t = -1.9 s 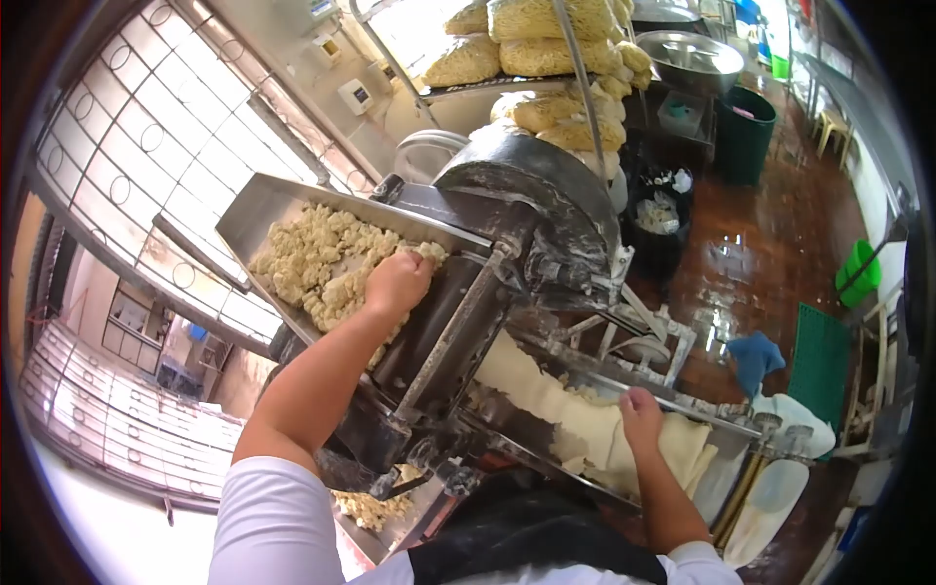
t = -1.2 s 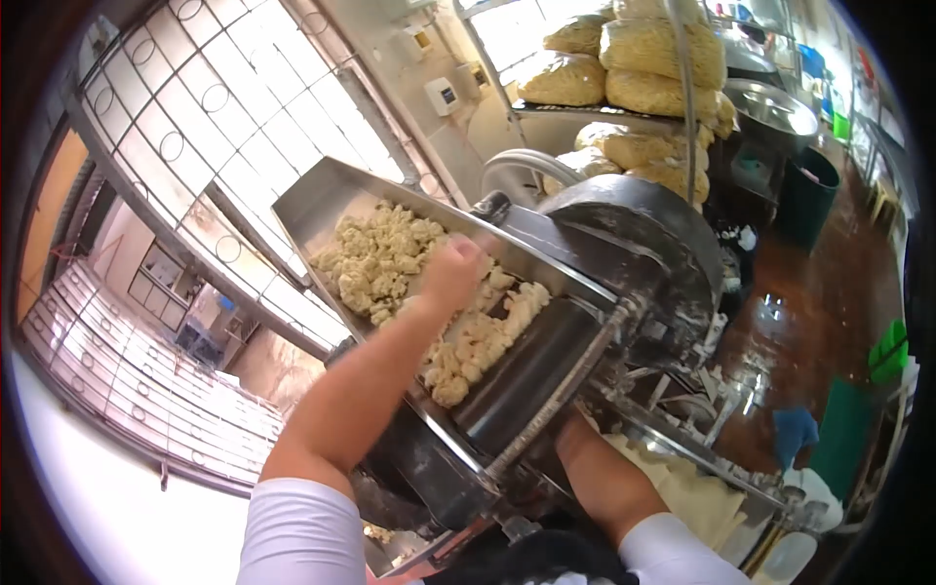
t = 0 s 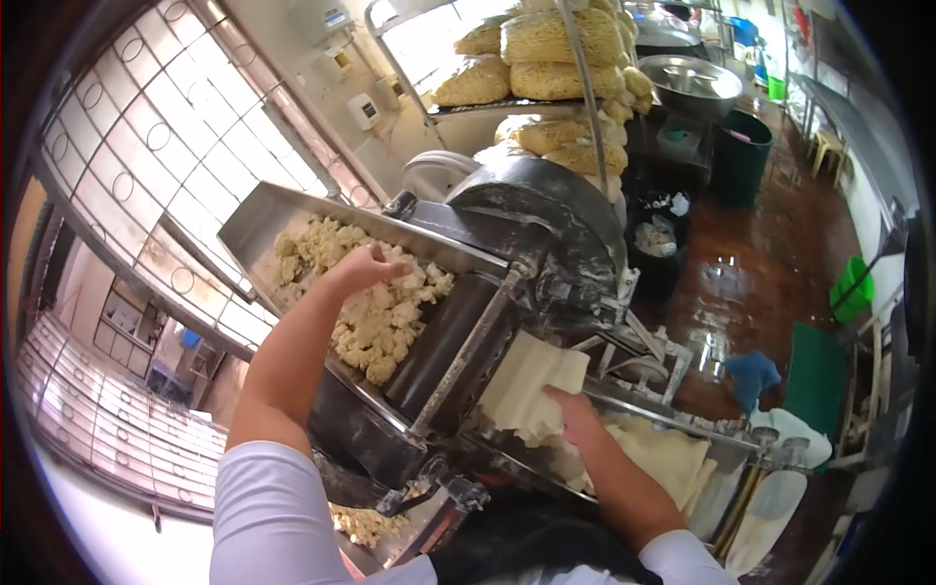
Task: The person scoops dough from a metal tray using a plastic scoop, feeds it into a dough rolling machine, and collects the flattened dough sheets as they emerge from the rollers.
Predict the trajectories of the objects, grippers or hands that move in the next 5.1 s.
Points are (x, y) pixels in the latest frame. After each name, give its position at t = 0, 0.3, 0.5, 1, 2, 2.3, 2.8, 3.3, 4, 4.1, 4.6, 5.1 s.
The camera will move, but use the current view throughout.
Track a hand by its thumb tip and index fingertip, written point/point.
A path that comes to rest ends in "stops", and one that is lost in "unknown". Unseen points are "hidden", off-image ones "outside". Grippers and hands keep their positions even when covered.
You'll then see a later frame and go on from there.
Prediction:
crumbly dough pieces: (366, 300) (365, 293) (359, 277) (365, 282) (358, 271) (359, 294) (377, 310) (375, 308) (370, 296) (369, 292) (368, 316) (389, 292)
flattened dough sheet: (532, 386) (546, 395) (576, 423) (594, 439) (618, 437) (618, 437) (618, 437) (530, 392) (564, 413) (571, 406) (547, 391) (526, 391)
left hand: (410, 274)/(383, 265) (444, 273)/(422, 280) (443, 257)/(428, 264) (439, 264)/(422, 275) (426, 265)/(418, 284) (304, 210)/(291, 217) (365, 264)/(356, 270) (413, 266)/(394, 268) (428, 284)/(419, 298) (435, 285)/(424, 301) (338, 276)/(332, 285) (419, 288)/(414, 297)
right hand: (547, 388)/(544, 384) (573, 406)/(571, 403) (598, 431)/(596, 426) (640, 452)/(646, 450) (492, 339)/(462, 345) (475, 325)/(447, 328) (498, 351)/(475, 353) (544, 402)/(540, 399) (532, 359)/(517, 366) (511, 338)/(485, 343) (472, 340)/(452, 344) (511, 370)/(504, 374)

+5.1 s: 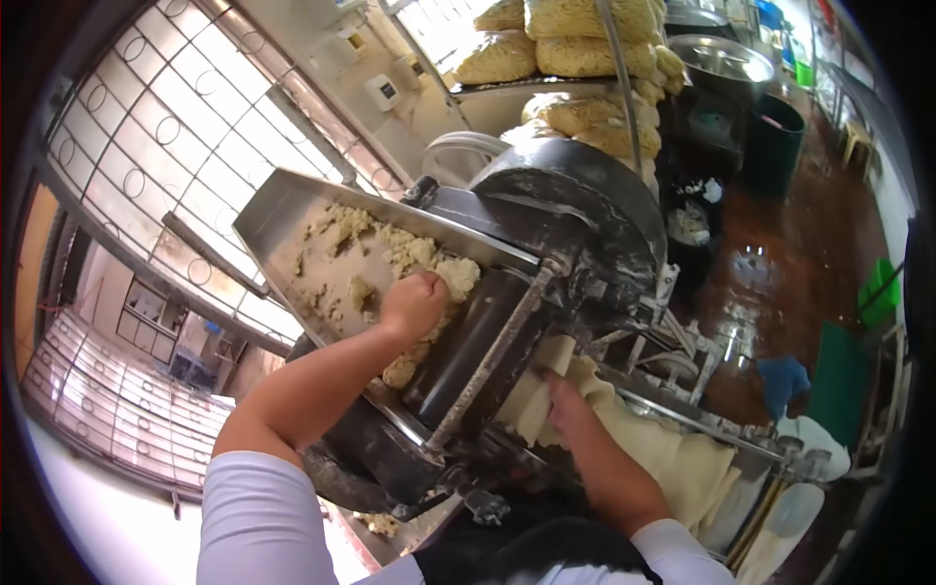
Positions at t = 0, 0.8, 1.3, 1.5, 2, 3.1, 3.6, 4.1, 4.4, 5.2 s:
crumbly dough pieces: (407, 290) (414, 319) (413, 315) (438, 307) (426, 331) (416, 364) hidden hidden hidden hidden
flattened dough sheet: (553, 392) (585, 422) (591, 409) (601, 413) (603, 414) (557, 396) (566, 417) (580, 427) (584, 427) (597, 431)
left hand: (440, 283)/(435, 291) (368, 212)/(361, 211) (386, 268)/(381, 294) (439, 284)/(435, 297) (412, 347)/(404, 351) (404, 266)/(391, 303) (477, 409)/(498, 461) (571, 443)/(572, 454) (600, 464)/(567, 424) (593, 440)/(588, 430)
right hand: (538, 369)/(531, 371) (613, 420)/(629, 407) (536, 372)/(530, 372) (511, 348)/(494, 349) (492, 336)/(475, 336) (538, 396)/(537, 392) (600, 426)/(599, 427) (664, 473)/(662, 474) (662, 480)/(663, 477) (641, 462)/(648, 453)

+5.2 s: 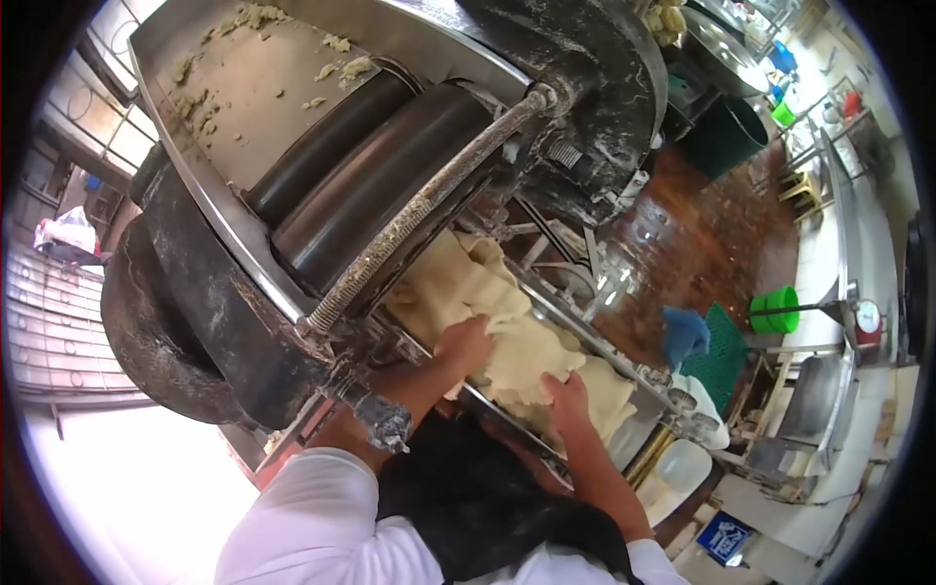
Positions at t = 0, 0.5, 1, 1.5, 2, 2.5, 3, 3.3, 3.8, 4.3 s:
left hand: (494, 338)/(487, 325) (563, 374)/(551, 353) (435, 429)/(434, 406) (361, 443)/(417, 382) (366, 430)/(421, 397) (369, 432)/(411, 405) (378, 403)/(415, 429) (381, 395)/(422, 408) (358, 424)/(427, 390) (362, 466)/(373, 432)
right hand: (546, 375)/(552, 367) (566, 375)/(585, 360) (561, 398)/(585, 381) (600, 361)/(619, 346) (595, 184)/(620, 177) (612, 195)/(606, 192) (623, 342)/(626, 334) (695, 421)/(705, 417) (670, 494)/(687, 498) (667, 483)/(671, 495)

